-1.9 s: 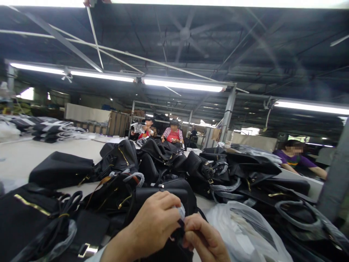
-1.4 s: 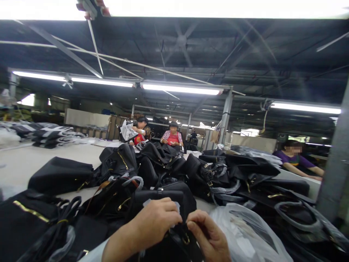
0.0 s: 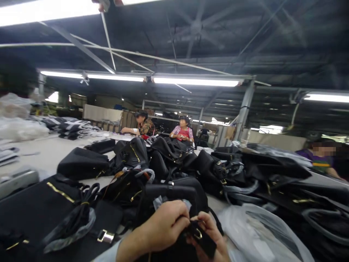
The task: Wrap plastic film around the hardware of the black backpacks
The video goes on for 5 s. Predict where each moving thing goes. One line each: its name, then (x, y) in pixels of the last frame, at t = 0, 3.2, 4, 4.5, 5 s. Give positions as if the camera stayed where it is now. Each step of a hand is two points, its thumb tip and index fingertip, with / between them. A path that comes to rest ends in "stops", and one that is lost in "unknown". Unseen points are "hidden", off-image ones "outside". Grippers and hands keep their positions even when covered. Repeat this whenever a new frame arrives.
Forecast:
black backpack: (166, 237) (156, 241) (171, 247) (164, 236) (158, 230)
black strap tag with gold ring: (201, 236) hidden (239, 176) (213, 169) (184, 164)
left hand: (186, 222)/(186, 230) (170, 189)/(163, 197) (189, 209)/(190, 213) (184, 189)/(185, 204) (193, 210)/(195, 204)

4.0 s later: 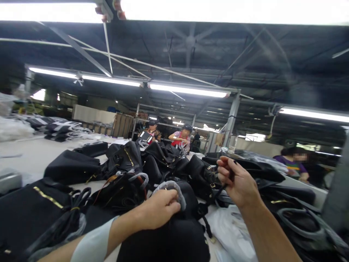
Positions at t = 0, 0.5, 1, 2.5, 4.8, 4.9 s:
black backpack: (166, 239) (162, 230) (157, 227) (145, 230) (156, 229) (156, 229)
black strap tag with gold ring: (225, 178) (203, 172) (179, 167) (160, 221) (160, 200) (158, 199)
left hand: (182, 208)/(183, 211) (178, 190)/(179, 204) (185, 208)/(187, 204) (167, 188)/(165, 194) (158, 219)/(158, 222) (157, 224)/(159, 224)
right hand: (225, 158)/(222, 161) (209, 162)/(207, 164) (187, 144)/(185, 147) (160, 213)/(153, 234) unknown

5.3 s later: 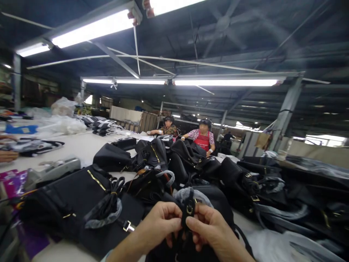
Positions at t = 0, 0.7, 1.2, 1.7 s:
left hand: (185, 226)/(184, 226) (179, 221)/(179, 221) (180, 216)/(181, 219) (185, 222)/(182, 226)

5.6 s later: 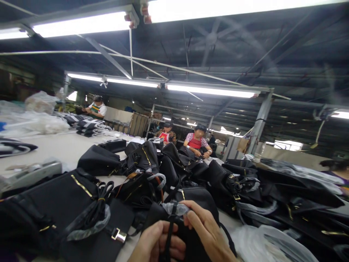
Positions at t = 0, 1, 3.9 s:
black backpack: (174, 240) (180, 250) (183, 231)
black strap tag with gold ring: (169, 237) (172, 227) (159, 253)
left hand: (163, 213)/(177, 227) (185, 227)/(181, 237) (168, 226)/(162, 242)
right hand: (186, 210)/(180, 213) (178, 213)/(177, 222) unknown

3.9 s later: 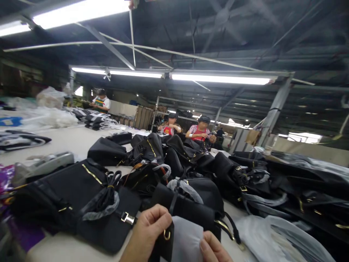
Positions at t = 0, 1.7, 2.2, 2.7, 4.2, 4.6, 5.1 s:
black strap tag with gold ring: (165, 237) (169, 230) (171, 234) (175, 232) (170, 230) stops
translucent plastic film sheet: (187, 240) (176, 221) (177, 217) (178, 214) (172, 219) stops
left hand: (174, 213)/(168, 227) (167, 225)/(168, 208) (166, 220)/(168, 210) (180, 228)/(177, 220) (166, 238)/(169, 207) (172, 238)/(174, 208) (173, 235)/(172, 216)

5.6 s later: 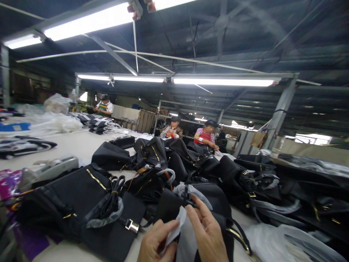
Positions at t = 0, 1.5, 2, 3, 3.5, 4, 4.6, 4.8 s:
black strap tag with gold ring: (177, 237) (174, 254) (174, 256) (181, 242) (178, 244) (178, 234) stops
translucent plastic film sheet: (183, 233) (181, 236) (184, 240) (182, 236) (174, 242) (177, 228) stops
left hand: (172, 244)/(178, 224) (177, 235)/(171, 243) (175, 237)/(169, 242) (184, 255)/(183, 259) (171, 243)/(170, 259) (169, 240)/(177, 227) (173, 229)/(174, 223) (175, 231)/(177, 228)

